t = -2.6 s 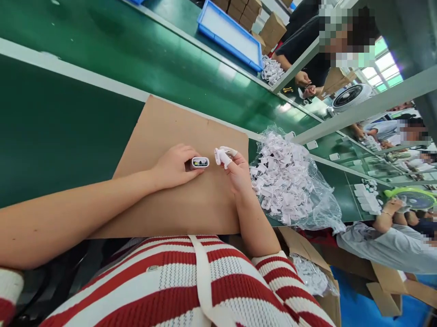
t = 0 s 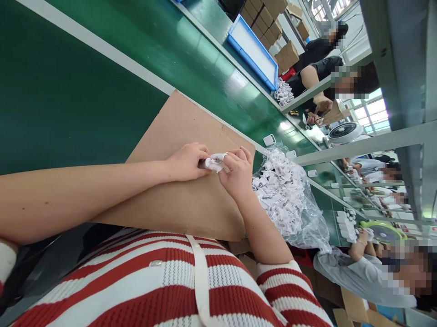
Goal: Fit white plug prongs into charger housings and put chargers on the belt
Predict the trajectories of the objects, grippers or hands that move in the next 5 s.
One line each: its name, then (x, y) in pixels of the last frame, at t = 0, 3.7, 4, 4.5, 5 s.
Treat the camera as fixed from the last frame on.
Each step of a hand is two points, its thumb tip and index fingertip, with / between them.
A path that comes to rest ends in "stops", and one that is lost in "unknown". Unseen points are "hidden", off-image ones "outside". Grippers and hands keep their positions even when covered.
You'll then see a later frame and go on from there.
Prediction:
white charger housing: (206, 163) hidden hidden (148, 29) (148, 29)
white charger housing: (269, 140) (222, 93) (231, 90) (226, 132) (221, 138)
left hand: (213, 171)/(209, 170) (223, 96)/(221, 87) (232, 95)/(227, 83) (222, 135)/(219, 124) (220, 145)/(217, 137)
right hand: (221, 166)/(215, 165) (191, 152)/(199, 140) (193, 151)/(200, 138) (218, 157)/(213, 160) (276, 174)/(272, 169)

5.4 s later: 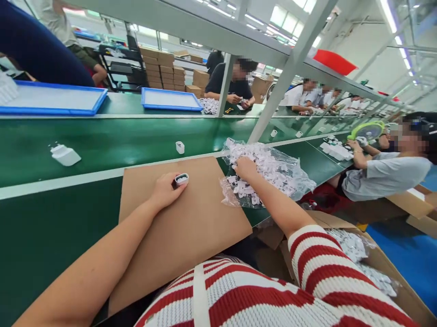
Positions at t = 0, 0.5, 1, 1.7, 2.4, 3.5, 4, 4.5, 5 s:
white charger housing: (181, 181) (175, 183) (173, 182) (177, 183) (174, 183) (162, 148) (81, 161) stops
white charger housing: (180, 147) (180, 147) (180, 147) (180, 147) (180, 147) (180, 147) (81, 161) (172, 190) (191, 191)
white plug prong piece: hidden hidden (198, 178) (191, 180) (189, 181) hidden hidden hidden hidden
white plug prong piece: hidden hidden hidden hidden hidden hidden (214, 172) (203, 184) (200, 184)
left hand: (185, 185)/(183, 177) (186, 186)/(186, 174) (187, 191)/(181, 180) (193, 189)/(188, 189) (193, 190)/(187, 190) (170, 146)/(163, 141) (108, 150)/(90, 156) (182, 189)/(175, 180) (187, 197)/(183, 187)
right hand: (236, 168)/(237, 165) (239, 163)/(238, 159) (200, 179)/(197, 176) (192, 179)/(189, 176) (195, 184)/(186, 183) (233, 174)/(231, 172) (213, 164)/(212, 163) (199, 190)/(198, 178) (200, 188)/(194, 175)

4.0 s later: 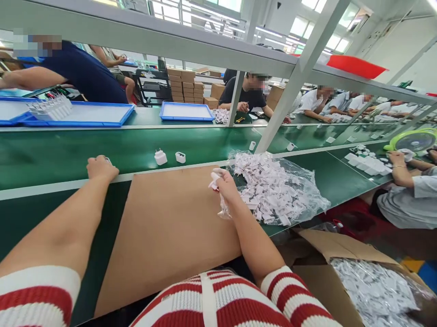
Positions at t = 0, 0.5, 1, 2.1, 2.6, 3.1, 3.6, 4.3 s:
white charger housing: (108, 163) (170, 193) (181, 195) (182, 198) (185, 198) (185, 193) (183, 193) (163, 158)
white plug prong piece: (214, 181) (202, 193) (199, 192) (188, 193) (187, 195) (187, 190) (186, 188) hidden
left hand: (124, 155)/(110, 160) (181, 196)/(177, 187) (186, 204)/(184, 194) (190, 201)/(188, 201) (189, 202)/(186, 205) (185, 199)/(186, 196) (189, 198)/(189, 195) (149, 159)/(134, 149)
right hand: (213, 173)/(214, 172) (198, 198)/(198, 186) (199, 196)/(194, 183) (196, 197)/(186, 199) (194, 198)/(189, 200) (188, 195)/(185, 191) (191, 194)/(188, 188) (250, 175)/(250, 170)

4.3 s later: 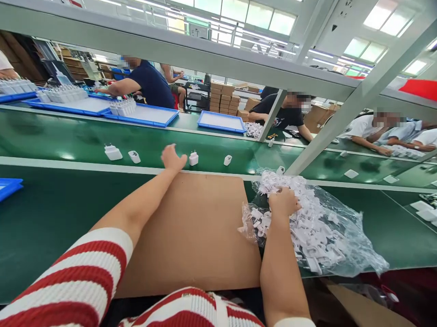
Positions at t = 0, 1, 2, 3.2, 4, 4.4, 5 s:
white charger housing: (135, 156) (208, 204) (205, 203) (160, 154) hidden hidden (127, 157)
white charger housing: (227, 160) (227, 160) (227, 160) (227, 160) (194, 166) (203, 198) (216, 206)
white plug prong piece: hidden (230, 186) (213, 200) hidden hidden hidden hidden
left hand: (182, 157)/(173, 146) (210, 212)/(216, 193) (213, 209)/(209, 207) (165, 158)/(155, 149) (198, 173)/(200, 160) (211, 202)/(212, 197) (213, 210)/(212, 205)
right hand: (277, 196)/(278, 190) (229, 186)/(228, 184) (219, 205)/(214, 205) (271, 199)/(269, 195) (264, 189)/(264, 186) (257, 190)/(258, 188) (225, 198)/(229, 193)

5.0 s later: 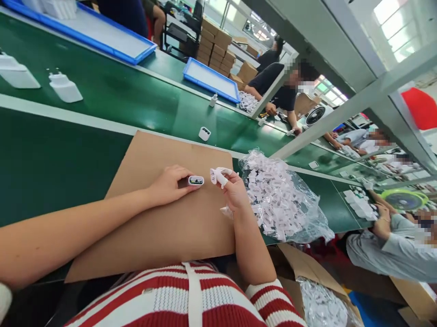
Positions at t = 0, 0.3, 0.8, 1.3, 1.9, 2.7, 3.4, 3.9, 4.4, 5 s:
white charger housing: (196, 181) (195, 181) (195, 181) (196, 181) (192, 158) (160, 120) stops
white charger housing: (204, 134) (204, 134) (204, 134) (204, 134) (204, 134) (146, 113) (197, 183) (191, 183) (193, 187) (193, 188)
white plug prong piece: (216, 176) (206, 180) (199, 179) (197, 179) hidden hidden hidden hidden hidden hidden
white plug prong piece: hidden hidden hidden hidden hidden (217, 166) (209, 177) (203, 181) (208, 179) (200, 182)
left hand: (198, 187)/(196, 181) (198, 188)/(194, 182) (197, 187)/(195, 184) (197, 187)/(194, 185) (194, 166)/(192, 160) (143, 119)/(142, 109) (198, 192)/(195, 180) (198, 189)/(194, 184) (192, 196)/(203, 179) (197, 194)/(190, 189)
right hand: (216, 176)/(218, 170) (205, 180)/(208, 173) (202, 181)/(194, 177) (205, 182)/(194, 181) (224, 175)/(226, 162) (219, 173)/(213, 164) (207, 174)/(207, 172) (201, 182)/(204, 174) (207, 176)/(209, 173) (202, 184)/(197, 177)

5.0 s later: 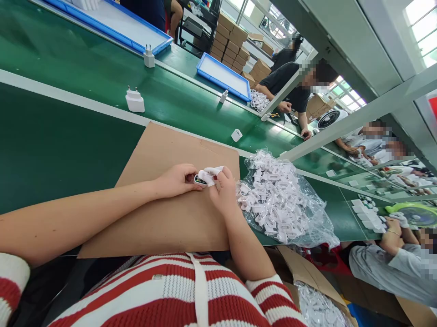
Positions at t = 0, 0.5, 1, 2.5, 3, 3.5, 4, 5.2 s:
white charger housing: (201, 180) (201, 180) (201, 180) (186, 166) (158, 120) (133, 88) (105, 81) (105, 81)
white charger housing: (236, 134) (236, 134) (236, 134) (236, 134) (236, 134) (236, 134) (233, 120) (202, 175)
white plug prong piece: hidden hidden hidden hidden hidden hidden (252, 160) (220, 174)
left hand: (203, 187)/(196, 182) (203, 188)/(196, 183) (203, 188)/(196, 184) (202, 183)/(200, 175) (183, 137)/(177, 128) (172, 104)/(160, 73) (180, 115)/(177, 108) (205, 182)/(201, 177)
right hand: (209, 178)/(204, 170) (210, 182)/(203, 179) (210, 181)/(201, 181) (203, 177)/(202, 172) (252, 169)/(255, 166) (253, 171)/(255, 165) (247, 158)/(249, 151) (218, 171)/(221, 160)

